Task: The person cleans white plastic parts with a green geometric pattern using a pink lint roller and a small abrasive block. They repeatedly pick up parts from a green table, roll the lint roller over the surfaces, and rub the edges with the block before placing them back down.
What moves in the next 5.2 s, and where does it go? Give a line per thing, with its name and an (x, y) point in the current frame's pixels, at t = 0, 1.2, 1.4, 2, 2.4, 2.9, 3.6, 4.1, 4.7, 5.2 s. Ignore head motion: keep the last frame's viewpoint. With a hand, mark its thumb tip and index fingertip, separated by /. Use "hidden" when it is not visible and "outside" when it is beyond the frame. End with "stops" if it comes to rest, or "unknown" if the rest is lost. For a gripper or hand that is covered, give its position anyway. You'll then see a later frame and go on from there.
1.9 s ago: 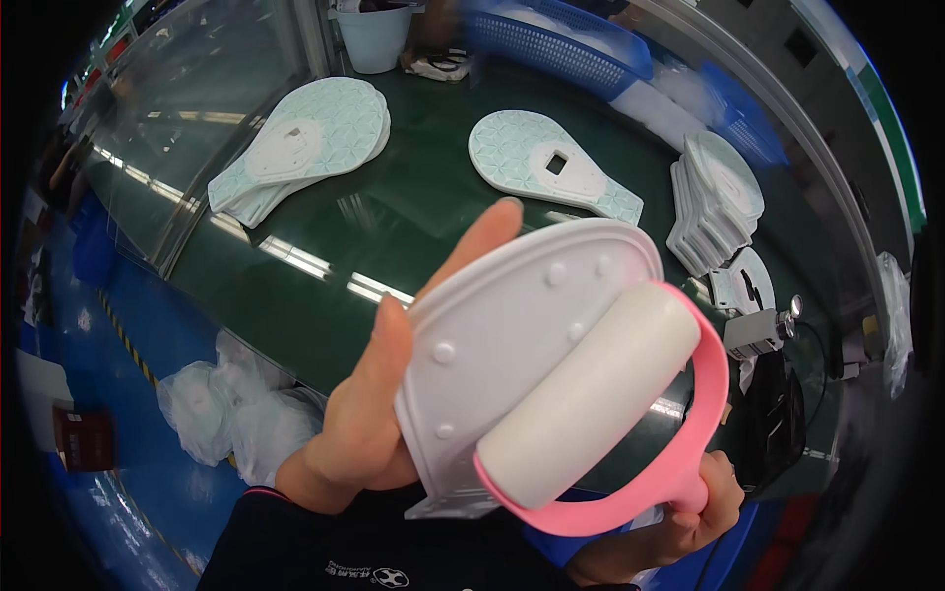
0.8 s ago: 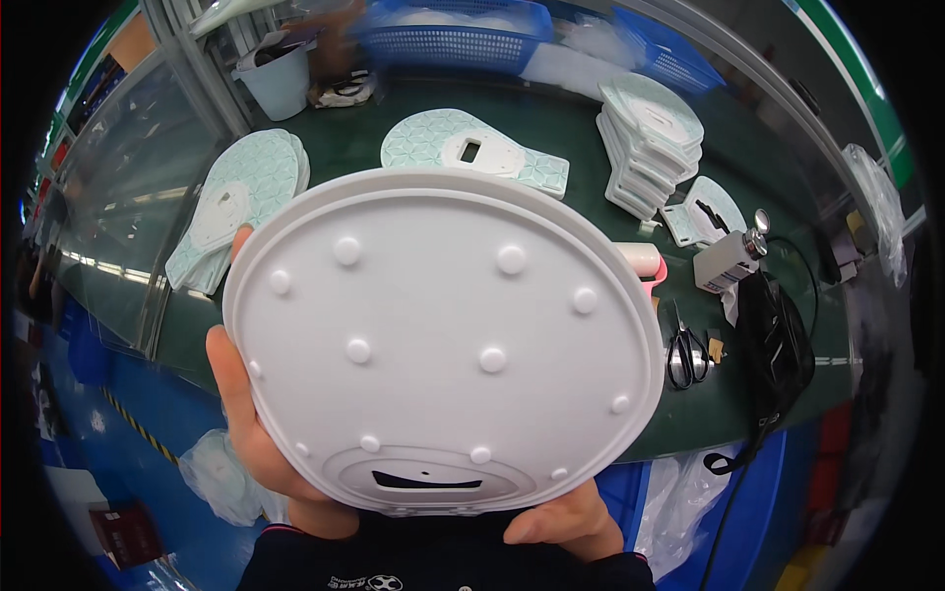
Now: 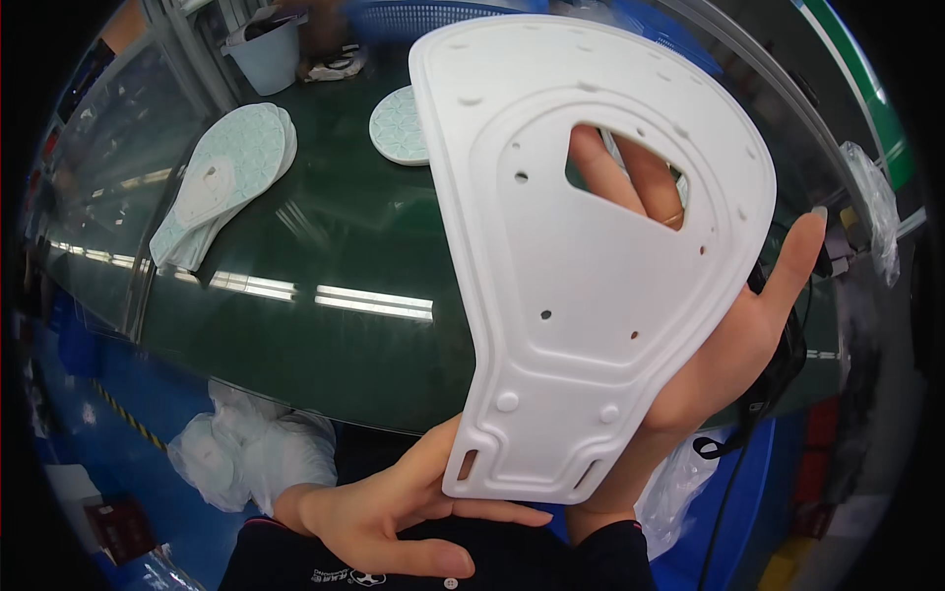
white paddle-shaped part with green pattern: (583, 259) (498, 350) (519, 387) (480, 419) (507, 329) (489, 385) (508, 366) (565, 393) (491, 373) (534, 357)
left hand: (473, 548)/(498, 393) (417, 418)/(384, 372) (429, 434)/(422, 431) (426, 475)/(432, 485) (453, 474)/(348, 280) (443, 439)/(460, 432) (464, 387)/(464, 370) (440, 418)/(426, 392) (433, 352)/(433, 342) (451, 382)/(437, 365)
right hand: (809, 230)/(659, 117) (578, 374)/(540, 288) (559, 363)/(563, 288) (519, 515)/(557, 402) (646, 392)/(641, 373) (538, 375)/(538, 352) (569, 405)/(666, 292) (637, 398)/(650, 331) (535, 428)/(604, 335) (572, 382)/(587, 307)

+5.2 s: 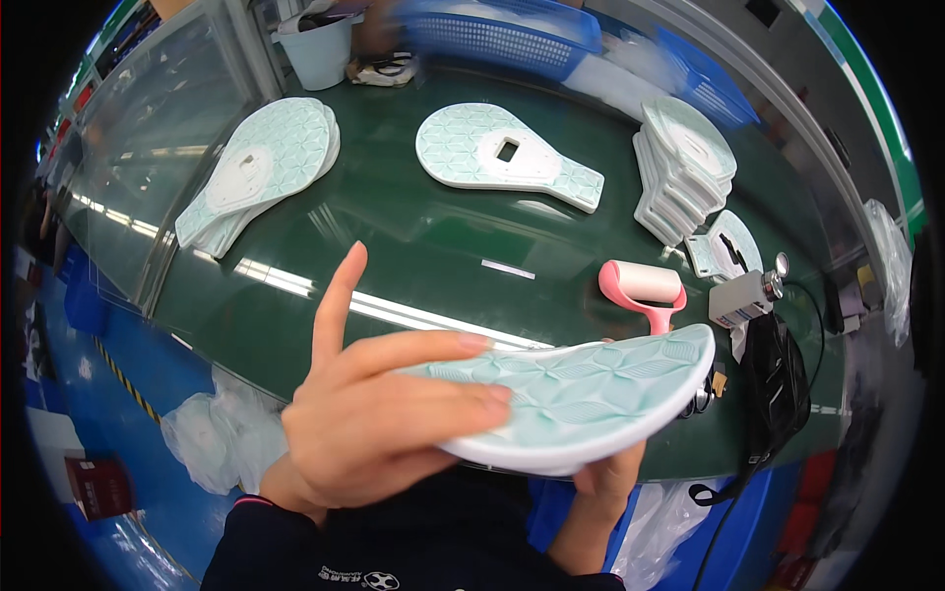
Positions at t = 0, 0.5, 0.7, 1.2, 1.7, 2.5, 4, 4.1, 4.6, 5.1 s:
white paddle-shaped part with green pattern: (561, 399) (546, 407) (546, 384) (474, 295) (501, 144) stops
white paddle-shaped part with green pattern: (257, 161) (257, 161) (257, 161) (257, 161) (257, 161) (257, 161) (564, 338) (570, 340) (573, 361) (574, 366)
left hand: (485, 420)/(477, 404) (549, 467)/(537, 423) (536, 456)/(528, 408) (406, 190)/(409, 170) (431, 116)/(421, 103) (423, 149)/(398, 102) (443, 418)/(431, 299) (444, 429)/(437, 317) (391, 423)/(421, 352) (385, 428)/(419, 365)
right hand: (593, 425)/(613, 353) (617, 376)/(563, 328) (619, 381)/(561, 320) (533, 426)/(501, 352) (598, 174)/(614, 158) (580, 184)/(614, 160) (693, 429)/(659, 355) (676, 448)/(704, 373) (589, 467)/(721, 397) (676, 458)/(710, 390)

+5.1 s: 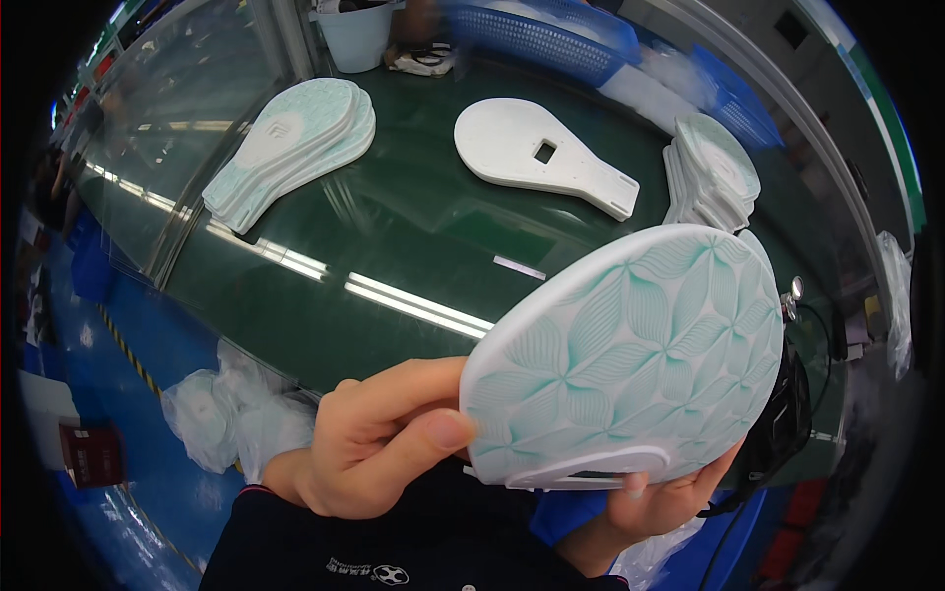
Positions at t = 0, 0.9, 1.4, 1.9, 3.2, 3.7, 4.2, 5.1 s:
white paddle-shaped part with green pattern: (620, 369) (612, 379) (568, 365) (543, 384) (518, 332) (513, 329) (690, 304) (535, 268)
left hand: (448, 423)/(485, 359) (435, 415)/(460, 370) (390, 407)/(409, 347) (521, 262)/(534, 277) (432, 445)/(404, 296) (439, 434)/(409, 283) (523, 503)/(563, 420) (583, 487)/(536, 265)
right hand: (700, 462)/(729, 402) (717, 464)/(707, 405) (717, 438)/(703, 367) (698, 444)/(659, 376) (715, 434)/(680, 358) (655, 458)/(594, 382) (854, 335)/(784, 225) (601, 380)/(630, 284)

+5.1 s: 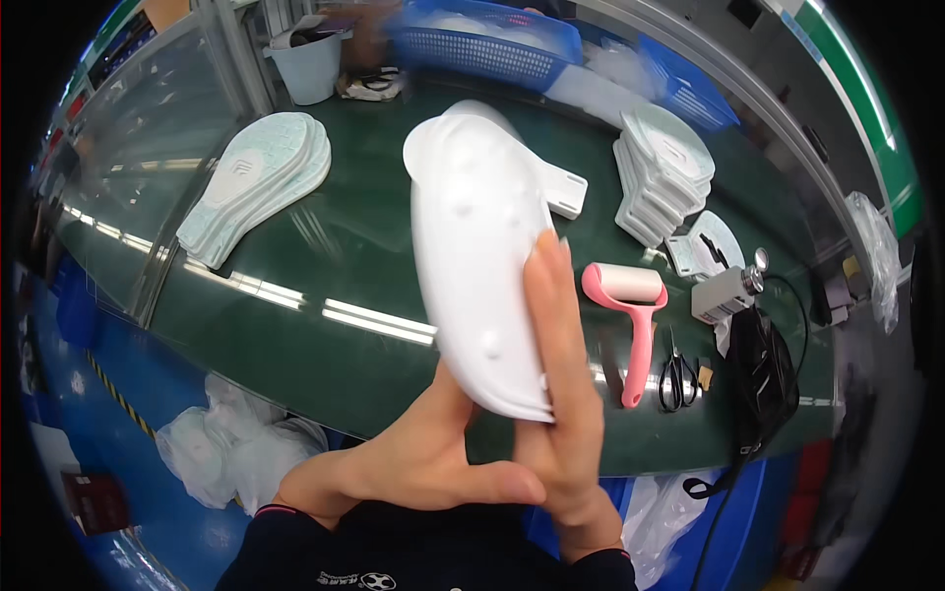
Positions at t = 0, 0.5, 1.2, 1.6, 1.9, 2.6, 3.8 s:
white paddle-shaped part with green pattern: (480, 273) (504, 315) (513, 365) (515, 383) (500, 370) (534, 396) (470, 373)
small tan abrasive piece: (704, 378) (704, 378) (704, 378) (704, 378) (704, 378) hidden (678, 319)
left hand: (521, 468)/(461, 268) (354, 333)/(438, 289) (463, 362)/(432, 242) (333, 403)/(363, 246) (426, 501)/(404, 370) (439, 506)/(457, 426) (321, 340)/(397, 312)
right hand: (536, 368)/(552, 275) (630, 418)/(655, 327) (558, 450)/(547, 389) (601, 446)/(566, 395) (585, 448)/(552, 386) (612, 470)/(590, 403) (696, 324)/(701, 322)

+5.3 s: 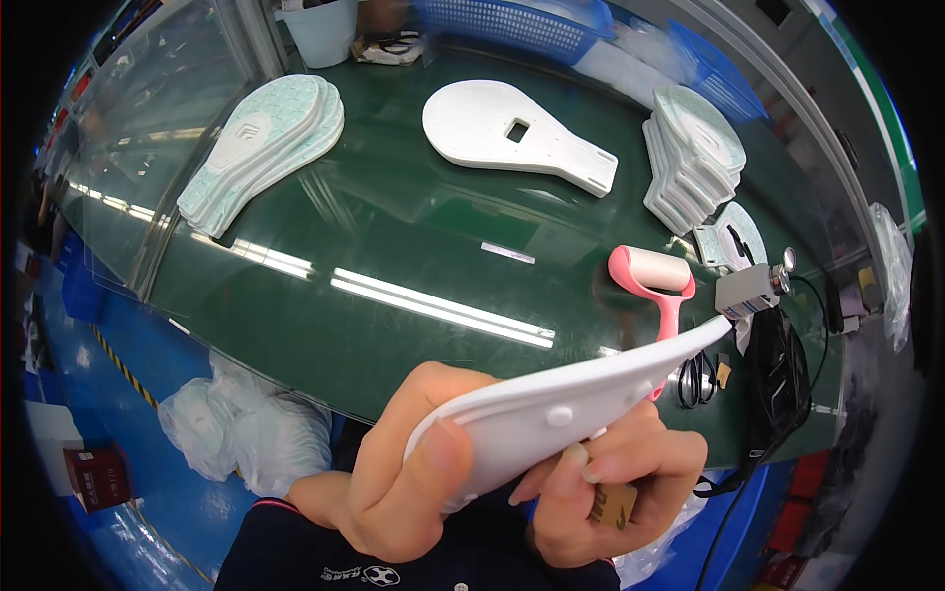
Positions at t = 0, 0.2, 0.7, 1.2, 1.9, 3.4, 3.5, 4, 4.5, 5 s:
white paddle-shaped part with green pattern: (546, 414) (550, 421) (545, 415) (550, 416) (549, 382) (690, 325) (660, 315) (616, 333) (581, 441) (569, 457)
small tan abrasive piece: (613, 504) (613, 503) (620, 490) (608, 490) (737, 397) hidden hidden (726, 376) stops
left hand: (432, 442)/(510, 414) (441, 430)/(515, 419) (438, 413)/(517, 418) (440, 443)/(523, 401) (399, 334)/(478, 312) (536, 573)/(570, 419) (540, 547)/(539, 391) (519, 451)/(525, 426) (527, 488)/(542, 479) (500, 495)/(527, 501)
right hand: (529, 468)/(590, 459) (527, 471)/(585, 462) (538, 468)/(618, 447) (529, 468)/(646, 417) (752, 404)/(771, 376) (837, 312)/(754, 196) (844, 277)/(704, 181) (669, 385)/(654, 299) (680, 433)/(704, 335) (577, 495)/(696, 391)

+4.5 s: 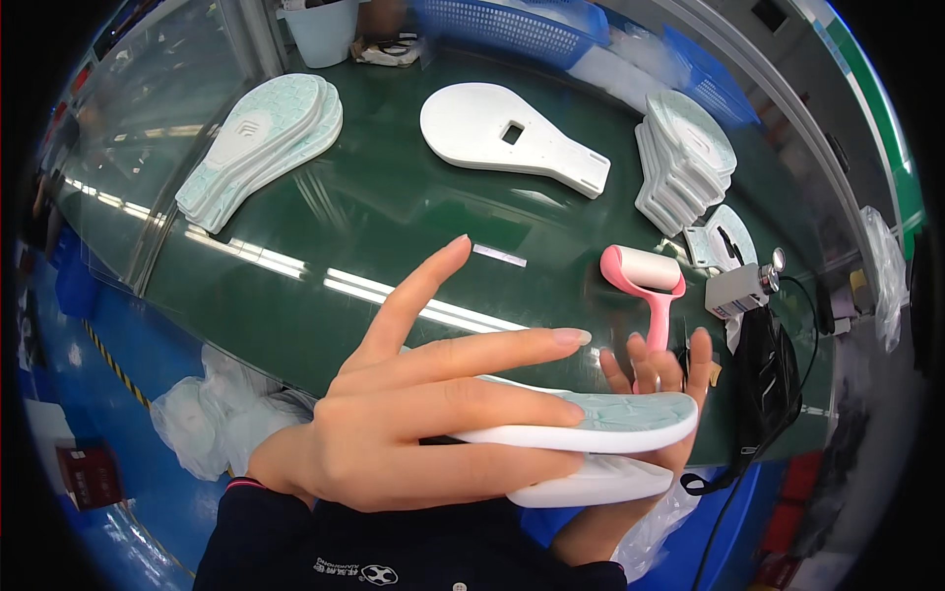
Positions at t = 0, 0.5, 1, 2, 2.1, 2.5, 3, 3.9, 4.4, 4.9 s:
white paddle-shaped part with green pattern: (576, 428) (565, 441) (581, 366) (574, 384) (565, 400) (557, 398) (578, 420) (564, 396) (514, 346) (444, 197)
left hand: (525, 472)/(539, 462) (498, 481)/(525, 485) (511, 514)/(443, 235) (531, 496)/(557, 354) (548, 466)/(595, 370) (499, 406)/(493, 385) (485, 408)/(488, 386) (552, 429)/(575, 404) (476, 261)/(488, 194) (303, 95)/(325, 58)
right hand: (673, 421)/(694, 329) (573, 480)/(687, 375) (674, 425)/(686, 405) (603, 414)/(648, 355) (592, 429)/(647, 373) (577, 443)/(647, 343) (602, 459)/(695, 373) (583, 402)/(588, 326) (554, 409)/(522, 334) (599, 301)/(600, 245)

